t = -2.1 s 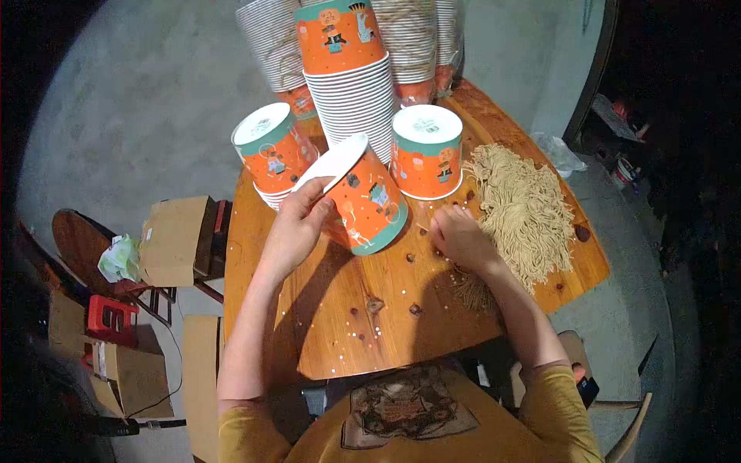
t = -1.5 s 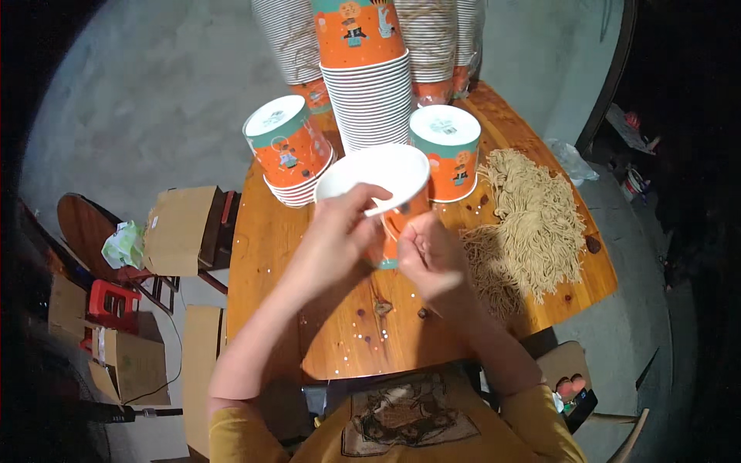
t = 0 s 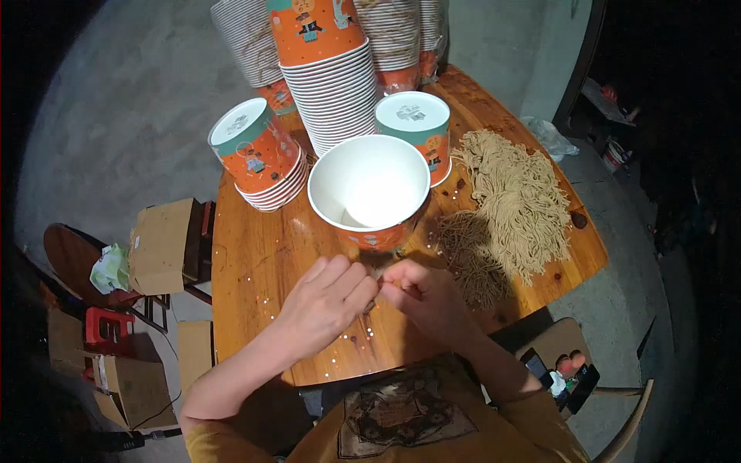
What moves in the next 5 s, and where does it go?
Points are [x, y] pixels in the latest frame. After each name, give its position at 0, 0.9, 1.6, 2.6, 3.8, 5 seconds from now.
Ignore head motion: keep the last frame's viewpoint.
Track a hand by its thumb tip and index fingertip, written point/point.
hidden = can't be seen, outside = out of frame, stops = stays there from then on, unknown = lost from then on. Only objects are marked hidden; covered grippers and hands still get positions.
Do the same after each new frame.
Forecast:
orange paper bucket: [369, 194] [359, 197] [370, 199] [362, 200] [357, 202] [346, 206]
piece of tan twine: [381, 279] [409, 233] [422, 236] [399, 205] [403, 219] [389, 213]
left hand: [360, 300]/[362, 289] [367, 231]/[383, 204] [398, 225]/[403, 225] [393, 213]/[386, 208] [400, 216]/[400, 211] [376, 221]/[391, 209]
right hand: [386, 293]/[389, 288] [392, 231]/[401, 227] [411, 229]/[414, 232] [408, 210]/[403, 214] [401, 233]/[405, 233] [399, 231]/[402, 234]

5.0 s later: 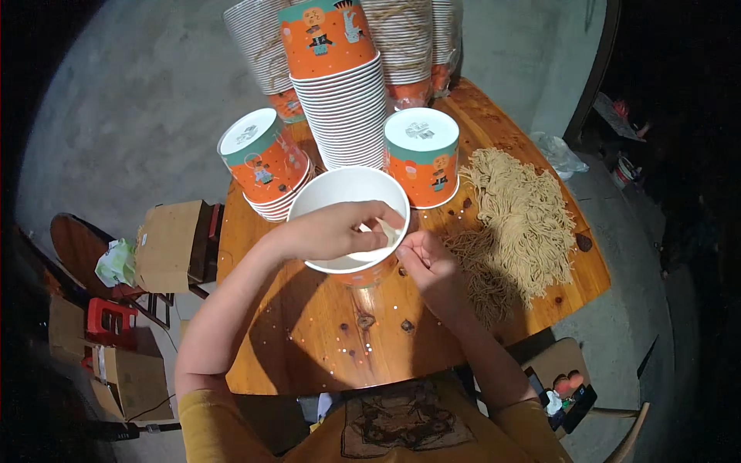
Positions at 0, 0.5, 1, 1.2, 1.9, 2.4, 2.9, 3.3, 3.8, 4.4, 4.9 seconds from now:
orange paper bucket: [350, 223] [342, 250] [336, 249] [335, 239] [304, 247] [286, 251] [285, 253] [287, 258] [293, 259] [298, 257] [302, 258]
piece of tan twine: [391, 231] [396, 265] [368, 234] [379, 264] [350, 249] [330, 271] [332, 283] [328, 266] [344, 244] [363, 231] [365, 235]
left hand: [378, 240]/[394, 228] [380, 266]/[382, 258] [350, 232]/[346, 227] [381, 253]/[372, 274] [348, 245]/[349, 245] [327, 259]/[327, 253] [317, 257]/[322, 255] [329, 254]/[336, 253] [343, 257]/[351, 259] [348, 240]/[354, 240] [352, 245]/[358, 244]
right hand: [401, 250]/[403, 252] [404, 255]/[409, 262] [396, 259]/[402, 260] [392, 250]/[398, 252] [354, 261]/[356, 264] [331, 282]/[332, 282] [343, 295]/[350, 288] [332, 275]/[337, 264] [344, 230]/[354, 233] [359, 248]/[367, 250] [362, 253]/[369, 264]

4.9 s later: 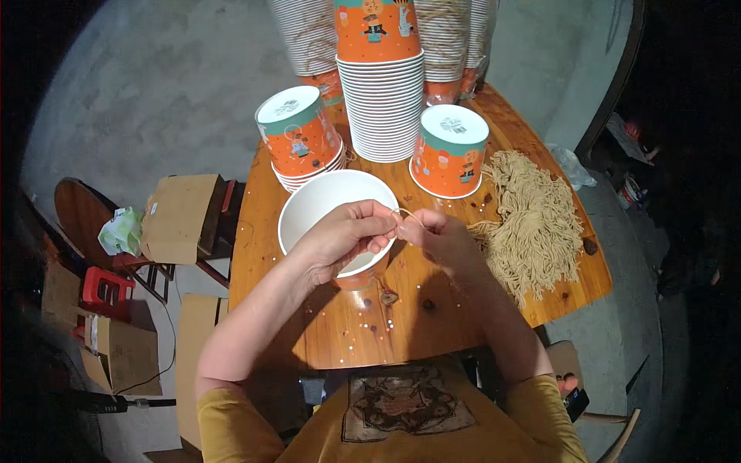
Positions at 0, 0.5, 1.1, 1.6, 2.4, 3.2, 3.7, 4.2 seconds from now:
orange paper bucket: [340, 228] [347, 226] [349, 225] [353, 224] [354, 224] [362, 235] [367, 233] [370, 226]
piece of tan twine: [405, 212] [400, 227] [401, 237] [406, 240] [413, 226] [424, 230] [423, 230] [422, 237]
left hand: [392, 220]/[396, 220] [393, 226]/[397, 220] [392, 228]/[385, 216] [396, 236]/[399, 235] [407, 221]/[407, 221] [417, 217]/[417, 220] [419, 217]/[420, 218] [426, 232]/[424, 230]
right hand: [402, 228]/[404, 240] [410, 232]/[409, 237] [405, 232]/[412, 226] [404, 228]/[408, 228] [423, 218]/[418, 228] [431, 216]/[425, 226] [429, 222]/[427, 227] [433, 215]/[430, 226]

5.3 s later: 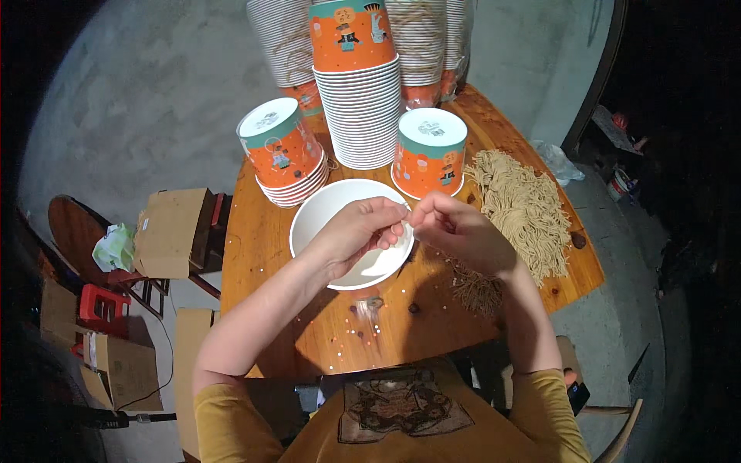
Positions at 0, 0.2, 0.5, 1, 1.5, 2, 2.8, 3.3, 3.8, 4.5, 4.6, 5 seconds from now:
piece of tan twine: [409, 223] [406, 219] [421, 214] [418, 224] [412, 227] [408, 216] [414, 214] [409, 225] [407, 227] [408, 222] [406, 224] [403, 228]
left hand: [401, 209]/[405, 220] [412, 221]/[413, 231] [417, 220]/[417, 234] [412, 227]/[409, 232] [404, 221]/[403, 221] [408, 231]/[405, 230] [406, 221]/[408, 223] [405, 229]/[406, 221] [405, 233]/[399, 215] [402, 237]/[403, 218] [399, 237]/[401, 221] [398, 243]/[396, 232]
right hand: [419, 229]/[418, 227] [408, 211]/[405, 211] [424, 194]/[418, 197] [425, 222]/[431, 228] [423, 214]/[426, 221] [412, 202]/[413, 210] [409, 236]/[413, 239] [413, 237]/[417, 243] [417, 224]/[415, 223] [411, 225]/[416, 224] stops

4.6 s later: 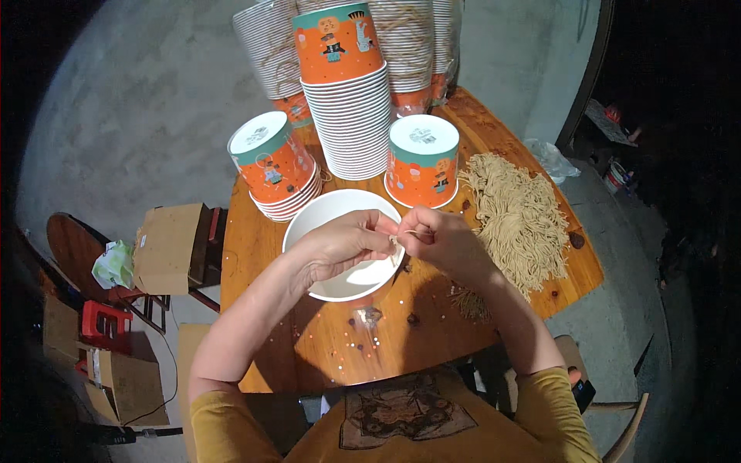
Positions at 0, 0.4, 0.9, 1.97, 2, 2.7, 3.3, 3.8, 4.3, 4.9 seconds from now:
left hand: [393, 250]/[394, 233] [392, 256]/[390, 244] [403, 250]/[396, 241] [400, 249]/[397, 241] [399, 250]/[396, 242] [398, 249]/[392, 246] [404, 242]/[397, 228] [404, 237]/[394, 220] [404, 240]/[388, 220] [407, 245]/[395, 223]
right hand: [404, 238]/[409, 237] [401, 239]/[406, 238] [407, 240]/[410, 238] [408, 240]/[412, 240] [407, 240]/[412, 241] [410, 242]/[415, 241] [419, 236]/[421, 235] [425, 241]/[421, 234] [415, 237]/[425, 238] [419, 238]/[422, 237]

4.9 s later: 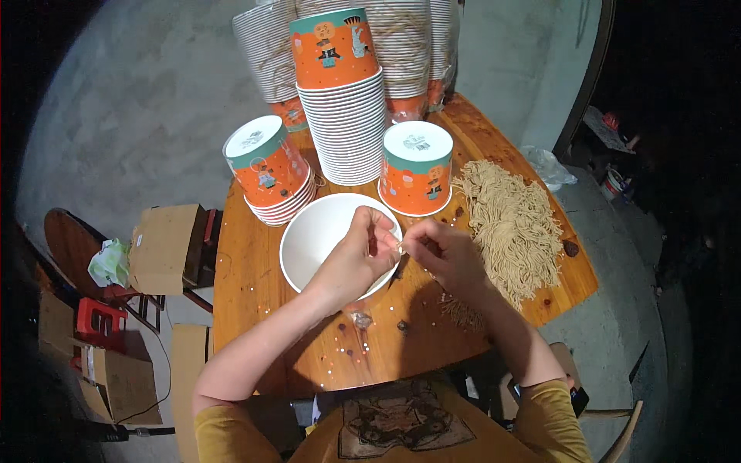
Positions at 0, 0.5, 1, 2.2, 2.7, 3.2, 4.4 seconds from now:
left hand: [398, 252]/[386, 230] [384, 251]/[380, 247] [385, 260]/[387, 260] [378, 258]/[379, 256] [388, 260]/[380, 257] [389, 251]/[384, 245] [387, 234]/[389, 240]
right hand: [410, 245]/[413, 244] [407, 247]/[410, 245] [402, 257]/[407, 250] [413, 258]/[409, 254] [408, 259]/[411, 259] [413, 252]/[410, 251] [398, 255]/[400, 245]

